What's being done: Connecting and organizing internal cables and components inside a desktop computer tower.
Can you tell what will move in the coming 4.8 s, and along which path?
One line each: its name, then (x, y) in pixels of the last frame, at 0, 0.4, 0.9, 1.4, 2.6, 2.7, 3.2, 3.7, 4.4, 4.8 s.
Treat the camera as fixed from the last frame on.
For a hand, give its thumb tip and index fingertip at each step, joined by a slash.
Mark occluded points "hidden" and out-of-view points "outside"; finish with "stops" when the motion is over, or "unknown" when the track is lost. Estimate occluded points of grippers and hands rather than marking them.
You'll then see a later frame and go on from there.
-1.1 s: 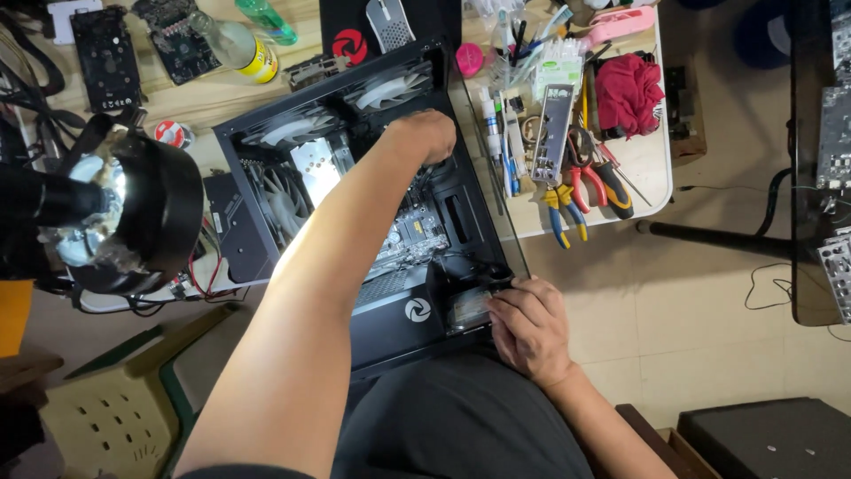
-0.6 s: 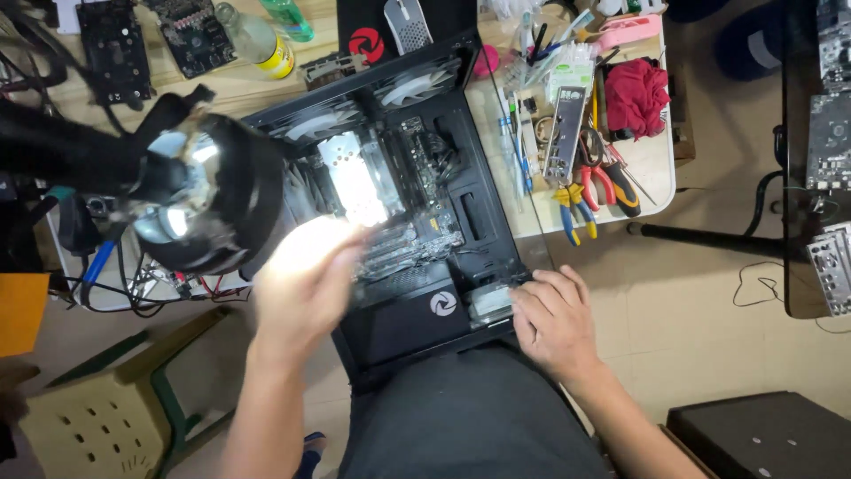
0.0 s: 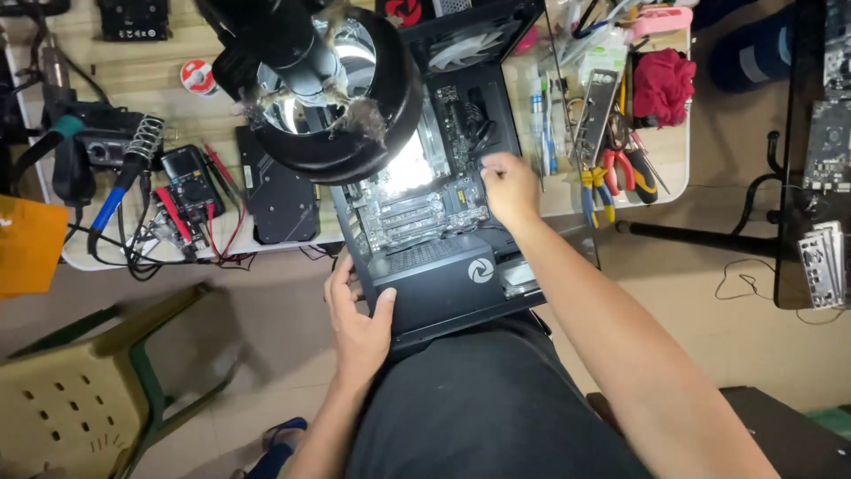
right hand: (482, 175)/(482, 166) (473, 160)/(471, 154) (472, 165)/(473, 162) (463, 155)/(468, 159) (486, 174)/(489, 164) (487, 160)/(487, 153) (478, 160)/(480, 158) (505, 241)/(509, 246) (512, 275)/(513, 270) (513, 273)/(511, 265)

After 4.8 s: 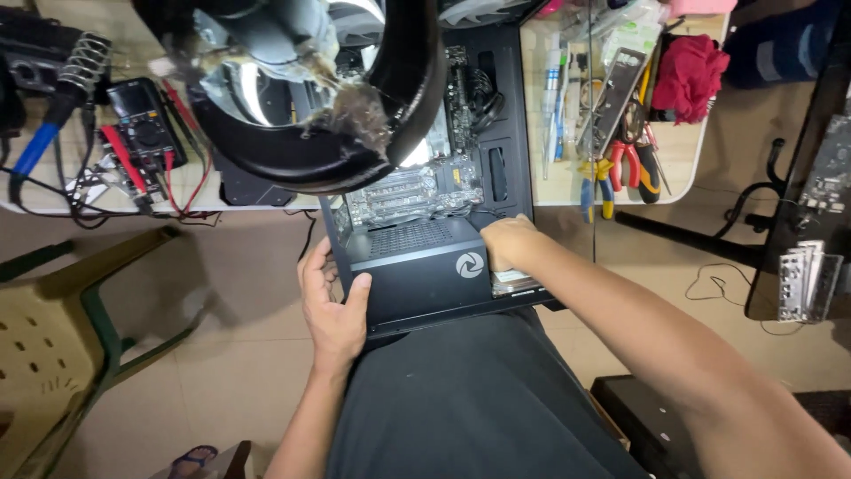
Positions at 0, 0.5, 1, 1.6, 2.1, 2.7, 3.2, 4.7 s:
left hand: (365, 275)/(321, 240) (362, 275)/(322, 243) (364, 276)/(324, 244) (363, 278)/(322, 244) (362, 277)/(321, 244) (363, 273)/(324, 241) (363, 273)/(325, 242) (293, 219)/(298, 208)
right hand: (498, 263)/(497, 253) (497, 261)/(495, 258) (497, 259)/(500, 256) (475, 141)/(475, 138) (472, 142)/(472, 135) (476, 146)/(477, 136) (515, 228)/(500, 197) (483, 242)/(472, 227)

